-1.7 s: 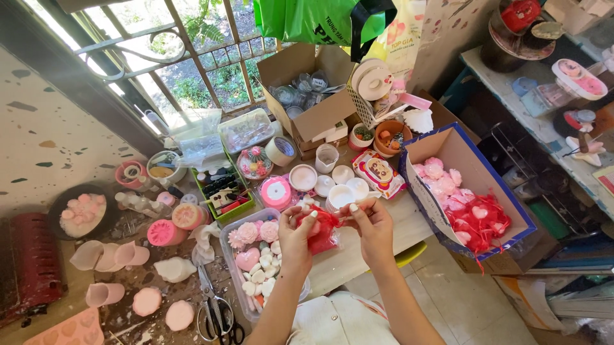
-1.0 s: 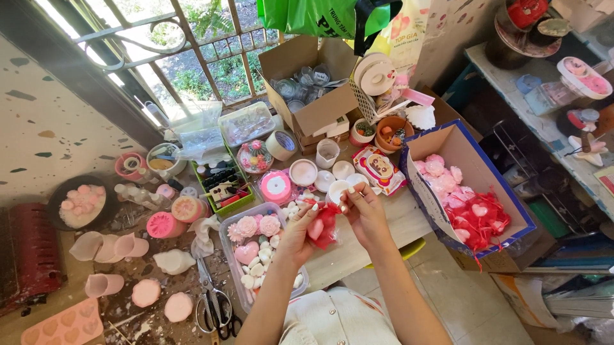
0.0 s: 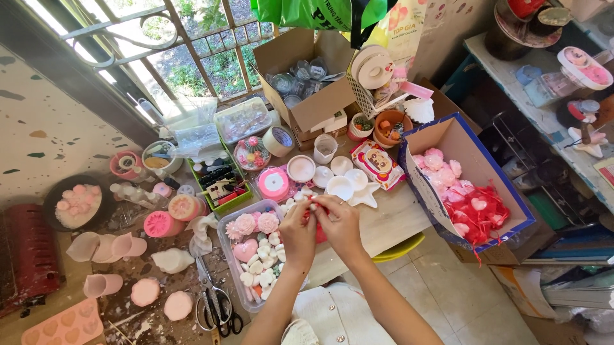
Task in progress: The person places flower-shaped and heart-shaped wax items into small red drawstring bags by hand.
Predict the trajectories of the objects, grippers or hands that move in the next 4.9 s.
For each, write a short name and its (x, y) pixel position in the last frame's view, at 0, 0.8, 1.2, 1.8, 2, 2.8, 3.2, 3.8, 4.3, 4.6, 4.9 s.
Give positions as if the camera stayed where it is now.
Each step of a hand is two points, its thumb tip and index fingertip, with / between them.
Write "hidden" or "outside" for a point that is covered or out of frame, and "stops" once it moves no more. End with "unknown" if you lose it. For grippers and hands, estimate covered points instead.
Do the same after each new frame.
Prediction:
red drawstring bag with wax heart: (316, 224) (325, 223) (327, 225) (327, 228) (326, 229) (314, 223) (312, 218) (447, 220) hidden hidden hidden
left hand: (311, 213)/(311, 200) (319, 205)/(322, 201) (320, 205)/(324, 202) (319, 208)/(323, 206) (319, 209)/(324, 207) (300, 201)/(305, 199) (291, 203)/(295, 205) (298, 218)/(296, 211) (244, 234)/(244, 227) (237, 254)/(237, 247) (238, 261)/(236, 254)
right hand: (315, 207)/(315, 199) (333, 214)/(327, 197) (338, 211)/(333, 205) (338, 215)/(333, 217) (339, 220)/(334, 213) (349, 226)/(354, 224) (351, 231)/(355, 231) (437, 219)/(444, 209) (354, 219)/(355, 215) (308, 223)/(312, 220) (311, 220)/(316, 217)

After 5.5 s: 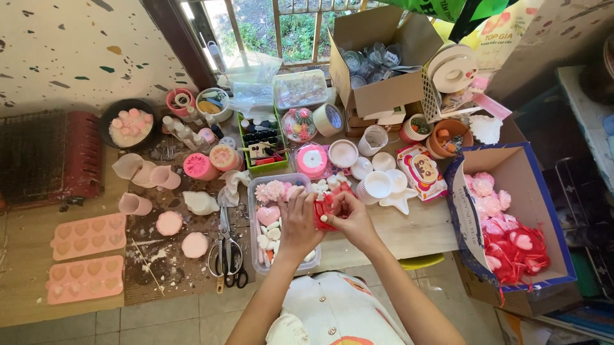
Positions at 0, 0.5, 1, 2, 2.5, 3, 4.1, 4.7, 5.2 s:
red drawstring bag: (326, 211) (299, 214) (284, 217) (270, 211) (299, 208) (340, 204) (364, 211) (350, 203) (361, 203)
white wax heart: hidden hidden hidden hidden (327, 201) hidden (350, 220) (342, 202) (341, 208)
left hand: (327, 227)/(312, 193) (306, 221)/(297, 200) (292, 220)/(281, 205) (284, 217)/(266, 198) (310, 216)/(297, 193) (352, 212)/(338, 194) (345, 186)/(351, 190) (321, 181)/(331, 187) (333, 191)/(345, 195)
right hand: (324, 217)/(334, 210) (314, 210)/(306, 204) (300, 219)/(292, 224) (312, 246)/(313, 242) (337, 209)/(335, 200) (344, 213)/(346, 203) (384, 201)/(379, 198) (407, 204)/(403, 202) (396, 188)/(398, 185)

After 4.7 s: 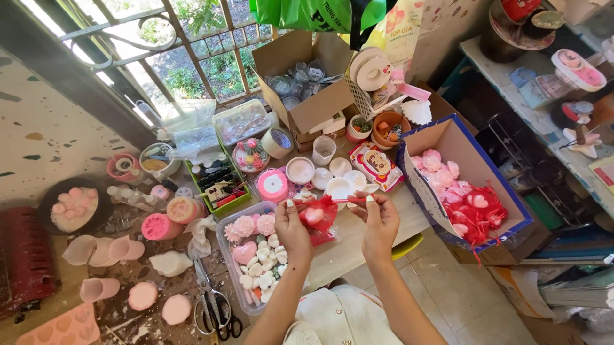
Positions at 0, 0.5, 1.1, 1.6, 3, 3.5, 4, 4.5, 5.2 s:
red drawstring bag: (319, 215) (324, 212) (321, 226) (324, 230) (321, 223) (332, 219) (332, 216) (328, 219) (326, 226)
white wax heart: (314, 216) (314, 222) (315, 230) (321, 235) hidden (331, 224) (331, 221) (325, 223) (323, 229)
left hand: (288, 203)/(300, 204) (302, 209)/(314, 208) (295, 204)/(306, 206) (307, 210)/(309, 209) (328, 221)/(321, 213) (323, 209)/(326, 201) (323, 207)/(325, 205) (317, 210)/(317, 208) (314, 212)/(317, 213)
right hand: (371, 198)/(368, 198) (354, 188)/(355, 185) (360, 200)/(359, 195) (341, 210)/(342, 207) (331, 203)/(329, 198) (336, 208)/(333, 207) (340, 202)/(338, 194) (337, 218)/(333, 212) (334, 225)/(332, 217)

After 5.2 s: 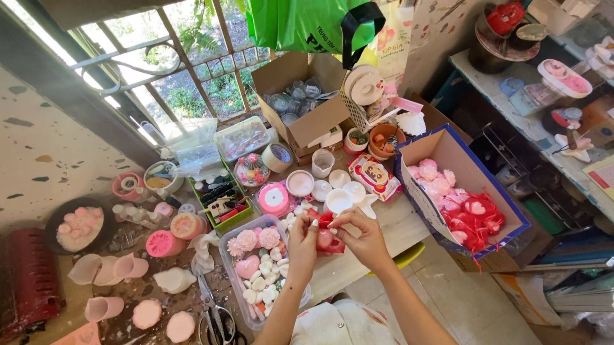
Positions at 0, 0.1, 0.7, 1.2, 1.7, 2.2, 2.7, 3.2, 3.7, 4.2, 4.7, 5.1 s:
red drawstring bag: (327, 235) (324, 234) (318, 233) (321, 251) (322, 255) (362, 256) (364, 249) hidden hidden hidden hidden hidden
red drawstring bag: hidden hidden hidden (316, 220) (316, 220) (316, 220) (316, 220) (316, 220) (306, 223) (268, 273) (212, 285) (205, 284)
left hand: (315, 221)/(318, 222) (312, 221)/(315, 220) (294, 219)/(297, 218) (300, 225)/(298, 223) (302, 222)/(297, 222) (333, 229)/(334, 229) (340, 234)/(341, 235) (241, 242)/(237, 238) (223, 289)/(219, 285) (289, 281)/(263, 250) (226, 278)/(228, 276) (226, 277)/(225, 270)
right hand: (334, 233)/(332, 225) (336, 233)/(336, 227) (351, 232)/(352, 228) (342, 253)/(343, 254) (349, 257)/(349, 256) (376, 252)/(378, 245) (368, 242)/(368, 236) (489, 208)/(503, 205) (305, 239)/(310, 232) (297, 271)/(297, 266) (302, 277)/(307, 273) (293, 285)/(304, 277)

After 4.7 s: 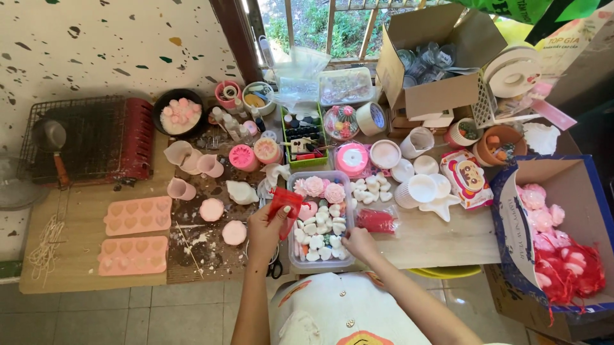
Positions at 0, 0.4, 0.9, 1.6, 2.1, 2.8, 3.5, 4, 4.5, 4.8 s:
red drawstring bag: (285, 208) (291, 204) (336, 205) (407, 215) (429, 226) (430, 223) (415, 215) (404, 215) (404, 219) (410, 216)
white wax heart: hidden hidden (373, 182) hidden hidden (404, 230) (394, 224) (389, 218) (393, 224) hidden
left hand: (288, 209)/(289, 207) (294, 207)/(294, 201) (333, 209)/(326, 198) (396, 214)/(397, 197) (415, 211)/(412, 204) (407, 198)/(413, 199) (377, 178)/(390, 180) (363, 176)/(375, 182) (355, 187)/(364, 193) (371, 180)/(382, 189)
right hand: (342, 240)/(347, 238) (330, 243)/(342, 240) (376, 187)/(380, 176) (408, 209)/(406, 202) (429, 200)/(424, 197) (432, 203)/(425, 203) (434, 209)/(429, 211) (441, 216)/(439, 218) (421, 216)/(424, 222) (407, 208)/(406, 212)

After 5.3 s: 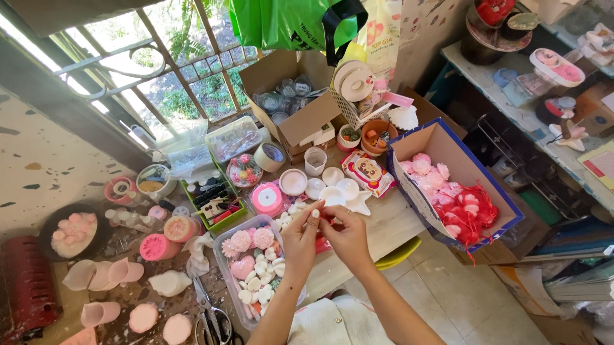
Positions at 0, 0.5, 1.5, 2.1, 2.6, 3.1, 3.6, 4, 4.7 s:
red drawstring bag: (321, 230) (331, 222) (336, 236) (330, 235) (328, 231) (329, 231) (330, 233) stops
left hand: (315, 211)/(320, 200) (345, 241)/(329, 209) (331, 221)/(332, 213) (321, 220)/(322, 220) (320, 216)/(321, 216) (320, 215)/(322, 216) (321, 216)/(323, 218) (317, 213)/(320, 217) (322, 217)/(325, 223)
right hand: (320, 219)/(319, 211) (334, 203)/(333, 204) (337, 218)/(335, 214) (330, 221)/(332, 219) (334, 226)/(329, 210) (333, 222)/(332, 216) (332, 230)/(329, 219) (329, 224)/(329, 218) (336, 228)/(331, 220)

